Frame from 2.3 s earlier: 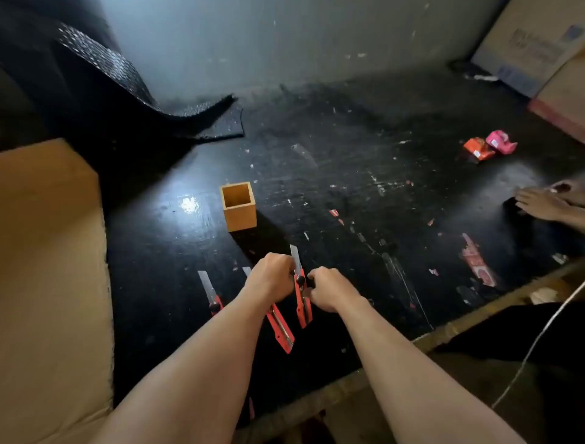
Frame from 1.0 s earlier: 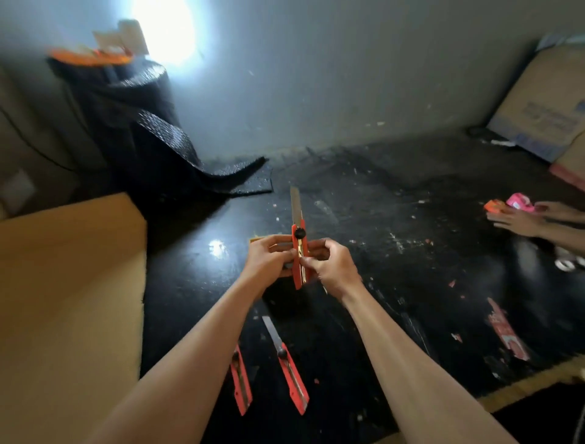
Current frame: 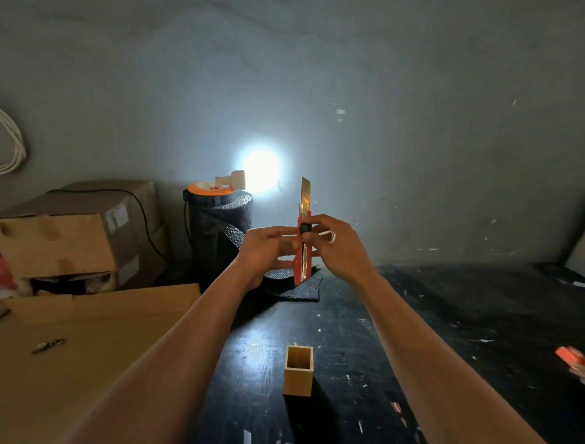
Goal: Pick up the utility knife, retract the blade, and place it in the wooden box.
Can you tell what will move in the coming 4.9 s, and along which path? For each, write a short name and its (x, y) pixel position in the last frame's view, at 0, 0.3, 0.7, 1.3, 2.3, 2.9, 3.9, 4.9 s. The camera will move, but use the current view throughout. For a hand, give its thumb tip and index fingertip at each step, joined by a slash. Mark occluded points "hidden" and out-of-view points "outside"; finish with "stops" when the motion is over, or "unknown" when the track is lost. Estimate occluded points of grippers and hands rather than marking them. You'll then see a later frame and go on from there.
red utility knife: (303, 243) (300, 230) (297, 238) (297, 229) (296, 233) (298, 257) (300, 330) (305, 350)
left hand: (295, 246)/(301, 235) (293, 235)/(297, 224) (292, 239)/(296, 228) (292, 230)/(296, 217) (292, 235)/(295, 223) (291, 262)/(296, 250) (303, 371)/(282, 344) (295, 369)/(282, 347)
right hand: (306, 230)/(301, 221) (305, 243)/(299, 236) (299, 261)/(296, 247) (297, 251)/(292, 241) (297, 255)/(289, 244) (298, 252)/(305, 242) (303, 324)/(303, 320) (314, 335)/(316, 331)

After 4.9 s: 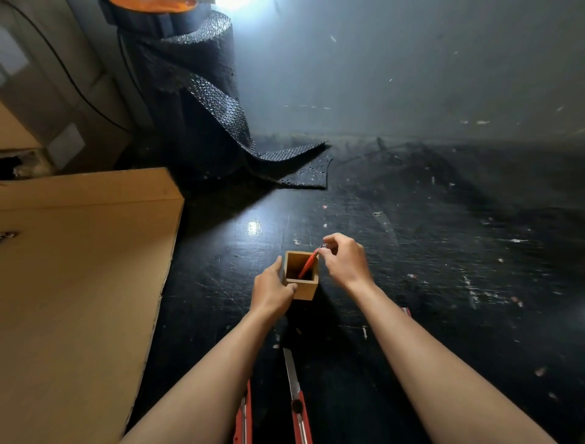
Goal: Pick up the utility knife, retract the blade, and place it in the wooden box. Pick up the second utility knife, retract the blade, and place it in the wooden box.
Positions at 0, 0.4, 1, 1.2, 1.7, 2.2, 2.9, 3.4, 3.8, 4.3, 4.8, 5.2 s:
red utility knife: (300, 417) (300, 417) (299, 423) (299, 419) (296, 308) (315, 221) (299, 169) (305, 167) (314, 168) (313, 173) (311, 181) (307, 222)
left hand: (296, 285)/(280, 256) (290, 351)/(291, 340) outside/(293, 427) outside/(299, 424) (290, 344)/(296, 323) (303, 255)/(317, 226) (288, 190)/(301, 154) (299, 184)/(310, 148) (307, 182)/(318, 148) (306, 187)/(318, 153) (300, 192)/(316, 162) (294, 234)/(306, 209)
right hand: (321, 247)/(324, 240) (317, 329)/(317, 320) outside/(301, 433) outside/(304, 429) (305, 351)/(307, 329) (340, 203)/(338, 181) (313, 206)/(306, 210) (301, 222)/(302, 204) (301, 229)/(314, 207) (300, 234)/(313, 212) (296, 233)/(314, 212) (313, 205)/(318, 187)

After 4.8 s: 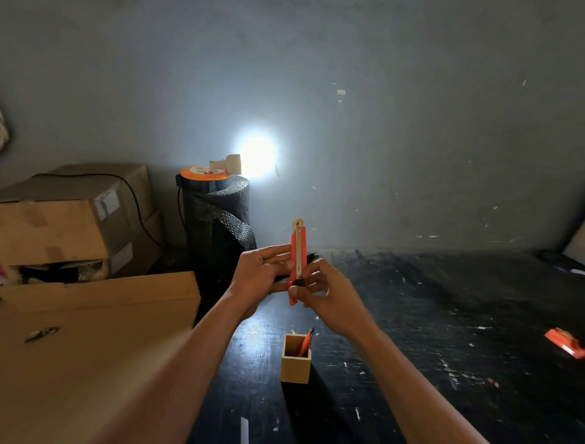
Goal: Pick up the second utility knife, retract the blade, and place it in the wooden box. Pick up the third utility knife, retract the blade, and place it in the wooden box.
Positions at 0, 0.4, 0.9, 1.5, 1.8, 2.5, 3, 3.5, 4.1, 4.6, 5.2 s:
red utility knife: (298, 261) (297, 287) (296, 310) (292, 338) stops
red utility knife: (244, 432) (244, 432) (244, 432) (244, 432) (244, 432) (244, 432) outside outside (293, 324) (312, 289) (307, 270)
left hand: (292, 265)/(299, 249) (290, 292)/(296, 277) (277, 327)/(277, 319) (294, 357)/(289, 335) (292, 354)/(288, 338) (235, 443)/(235, 428) outside outside/(251, 438) (285, 333)/(293, 313) (302, 299)/(307, 281) (296, 282)/(301, 264)
right hand: (290, 284)/(300, 275) (300, 274)/(302, 265) (297, 301)/(301, 300) (297, 331)/(298, 330) (300, 328)/(299, 322) (263, 437)/(265, 430) outside outside (299, 305)/(302, 286) (317, 270)/(314, 262) (305, 292)/(303, 281)

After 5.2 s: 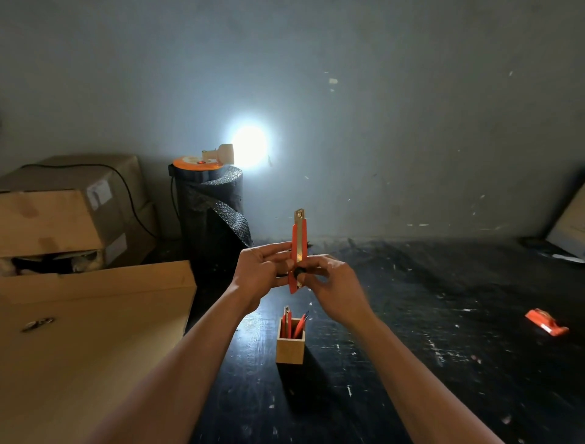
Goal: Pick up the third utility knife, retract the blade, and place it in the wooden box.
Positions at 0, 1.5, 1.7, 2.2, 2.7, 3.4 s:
red utility knife: (299, 251) (289, 251) (289, 262) (296, 283) (293, 313) (298, 322)
left hand: (289, 265)/(294, 248) (281, 266)/(283, 246) (281, 276)/(285, 257) (277, 307)/(276, 295) (294, 341)/(273, 316) (287, 340)/(285, 325)
right hand: (298, 274)/(296, 263) (285, 272)/(293, 265) (292, 258)/(298, 248) (295, 278)/(298, 274) (295, 304)/(295, 303) (303, 312)/(302, 306)

